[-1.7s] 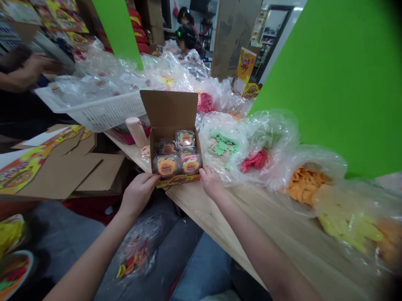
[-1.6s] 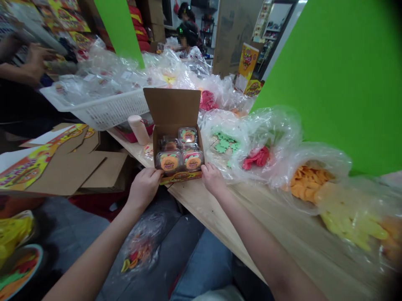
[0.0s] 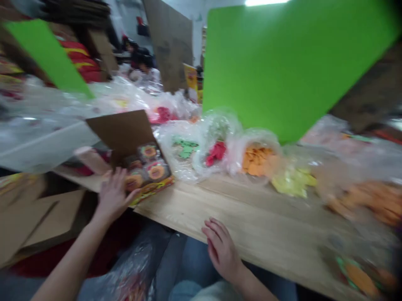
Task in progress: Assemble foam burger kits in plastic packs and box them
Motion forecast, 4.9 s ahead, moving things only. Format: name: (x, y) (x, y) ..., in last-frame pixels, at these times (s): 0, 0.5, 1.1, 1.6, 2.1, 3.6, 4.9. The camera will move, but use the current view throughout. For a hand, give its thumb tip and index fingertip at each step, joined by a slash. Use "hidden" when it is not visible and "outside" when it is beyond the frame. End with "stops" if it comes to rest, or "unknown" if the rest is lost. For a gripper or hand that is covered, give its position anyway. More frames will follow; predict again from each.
foam burger in clear plastic pack: (357, 276) (382, 274) (337, 248) (326, 244) (283, 279) (290, 249) (332, 243)
left hand: (143, 187)/(135, 172) (284, 247)/(284, 249) (287, 235)/(288, 234) (295, 235)/(293, 236) (272, 261)/(271, 259) (273, 226)/(272, 228) (286, 237)/(277, 224)
right hand: (211, 245)/(199, 230) (364, 236)/(353, 224) (318, 216)/(310, 210) (320, 269)/(312, 246) (274, 250)/(269, 253) (295, 235)/(288, 242) (313, 246)/(304, 248)

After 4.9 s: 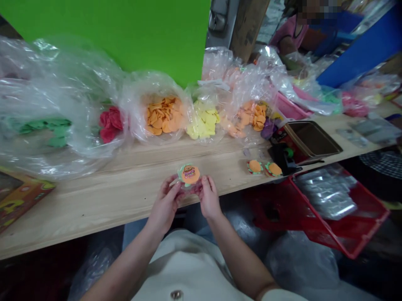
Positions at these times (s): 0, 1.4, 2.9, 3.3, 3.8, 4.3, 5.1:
foam burger in clear plastic pack: (190, 176) (237, 164) (194, 165) (191, 168) (181, 179) (146, 198) (164, 247)
left hand: (179, 183)/(177, 175) (237, 166)/(234, 160) (194, 172)/(188, 162) (191, 175)/(185, 162) (164, 183)/(164, 176) (134, 197)/(138, 191) (159, 255)/(166, 249)
right hand: (204, 177)/(200, 181) (306, 171)/(299, 173) (201, 183)/(196, 183) (199, 182)/(196, 182) (195, 168)/(189, 166) (161, 189)/(160, 186) (167, 257)/(168, 259)

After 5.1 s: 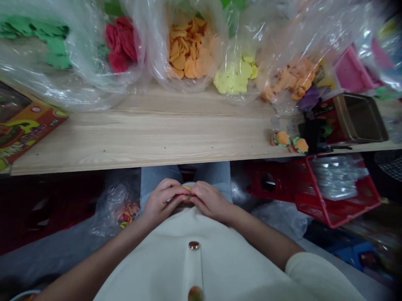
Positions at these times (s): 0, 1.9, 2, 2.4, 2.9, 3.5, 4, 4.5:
cardboard burger display box: (24, 124) outside outside (27, 124) stops
foam burger in clear plastic pack: (187, 191) hidden hidden outside hidden hidden hidden hidden
foam burger in clear plastic pack: (281, 139) (281, 139) (281, 139) (281, 139) (281, 139) (276, 138) (246, 134) (224, 129)
right hand: (191, 199)/(190, 201) outside outside outside (205, 144)/(198, 140) (280, 112)/(287, 103) (284, 118)/(282, 125) (242, 136)/(239, 117)

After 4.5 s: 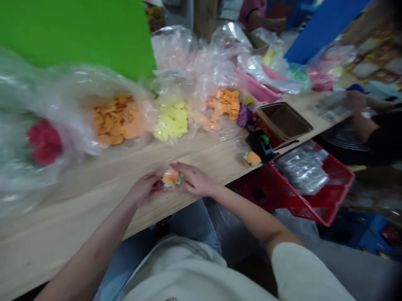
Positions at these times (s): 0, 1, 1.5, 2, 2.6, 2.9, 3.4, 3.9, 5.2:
foam burger in clear plastic pack: (171, 177) (138, 230) (127, 217) (106, 220) (130, 297) outside outside (130, 298) (192, 177)
left hand: (163, 178)/(161, 181) (150, 224)/(155, 200) (149, 215)/(141, 192) (136, 211)/(129, 196) (135, 265)/(140, 263) (123, 278)/(131, 275) (135, 289)/(143, 287) (130, 278)/(133, 273) (180, 175)/(180, 173)
right hand: (183, 183)/(169, 169) (143, 189)/(156, 198) (155, 179)/(163, 193) (150, 184)/(150, 194) (145, 250)/(156, 256) (151, 268)/(157, 270) (149, 288)/(160, 288) (157, 277)/(165, 281) (276, 146)/(277, 147)

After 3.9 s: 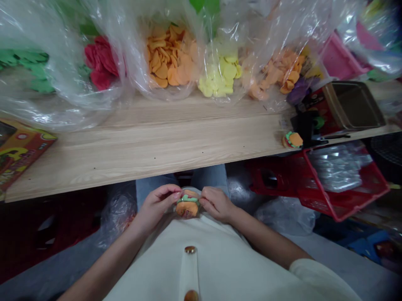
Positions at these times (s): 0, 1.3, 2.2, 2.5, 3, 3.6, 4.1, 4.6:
foam burger in clear plastic pack: (187, 206) (217, 140) (217, 134) (217, 132) (206, 130) (207, 129) (207, 129) (202, 125)
left hand: (181, 195)/(181, 194) (228, 131)/(223, 131) unknown
right hand: (200, 202)/(203, 208) (336, 130)/(336, 133) (286, 148)/(283, 144) (234, 147)/(244, 129) (225, 154)/(230, 146) (212, 154)/(212, 153) (221, 146)/(217, 148) (229, 149)/(225, 150)

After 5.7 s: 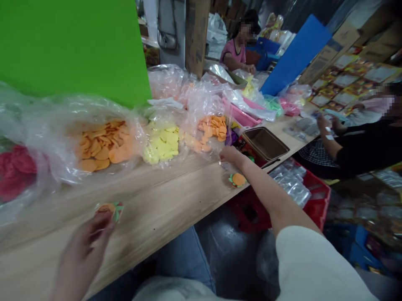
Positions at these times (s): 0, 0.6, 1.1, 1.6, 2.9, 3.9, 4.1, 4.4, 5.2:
foam burger in clear plastic pack: (237, 179) (179, 203) (180, 211) (162, 245) outside (127, 273) (130, 294) outside (143, 268)
left hand: (131, 226)/(129, 219) (168, 205)/(167, 208) (168, 213)/(168, 213) (143, 252)/(149, 240) outside outside/(96, 289) outside/(105, 293) outside outside
right hand: (222, 159)/(221, 159) (183, 209)/(175, 195) (176, 189)/(181, 196) (145, 217)/(160, 225) outside outside outside outside outside

